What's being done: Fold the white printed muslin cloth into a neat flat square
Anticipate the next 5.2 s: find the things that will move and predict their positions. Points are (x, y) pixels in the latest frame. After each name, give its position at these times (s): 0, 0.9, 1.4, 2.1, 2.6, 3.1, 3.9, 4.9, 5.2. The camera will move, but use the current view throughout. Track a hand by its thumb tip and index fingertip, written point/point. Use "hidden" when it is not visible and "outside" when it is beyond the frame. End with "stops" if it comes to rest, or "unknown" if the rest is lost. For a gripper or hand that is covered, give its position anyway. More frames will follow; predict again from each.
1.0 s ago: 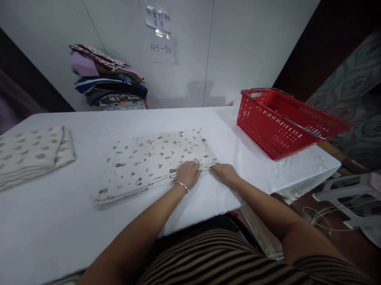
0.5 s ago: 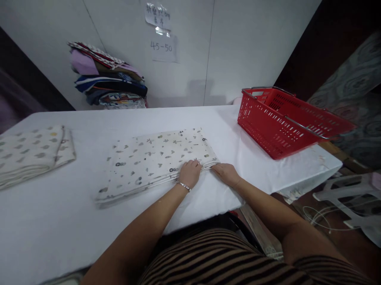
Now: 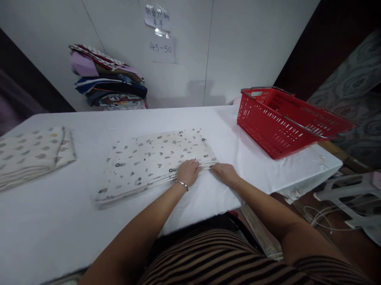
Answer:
left hand: (200, 168)/(199, 166) (209, 166)/(209, 166) (212, 168)/(211, 166) (213, 164)/(214, 165) (215, 166)/(215, 167) (210, 167)/(212, 168) (204, 170)/(206, 171) (198, 173)/(199, 175) (190, 177)/(192, 176)
right hand: (213, 170)/(212, 170) (219, 168)/(215, 165) (219, 167)/(215, 164) (219, 166)/(214, 163) (219, 168)/(215, 162) (220, 168)/(217, 166) (213, 171)/(211, 168) (212, 172)/(210, 172) (210, 172)/(208, 173)

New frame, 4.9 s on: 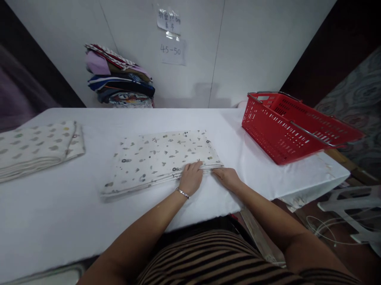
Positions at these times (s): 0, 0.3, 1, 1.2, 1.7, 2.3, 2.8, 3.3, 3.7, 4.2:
left hand: (201, 174)/(202, 175) (193, 176)/(195, 176) (192, 176)/(194, 174) (192, 176)/(193, 174) (191, 176)/(193, 178) (190, 177)/(192, 180) (192, 180)/(195, 178) (154, 192)/(158, 185) (107, 196)/(114, 195) (114, 178)/(110, 179)
right hand: (215, 173)/(212, 174) (213, 173)/(211, 174) (208, 175)/(206, 175) (208, 175)/(204, 174) (208, 177)/(204, 176) (205, 177)/(198, 173) (207, 182)/(198, 175) (209, 185)/(203, 174) (214, 176)/(212, 166) (217, 157)/(220, 152)

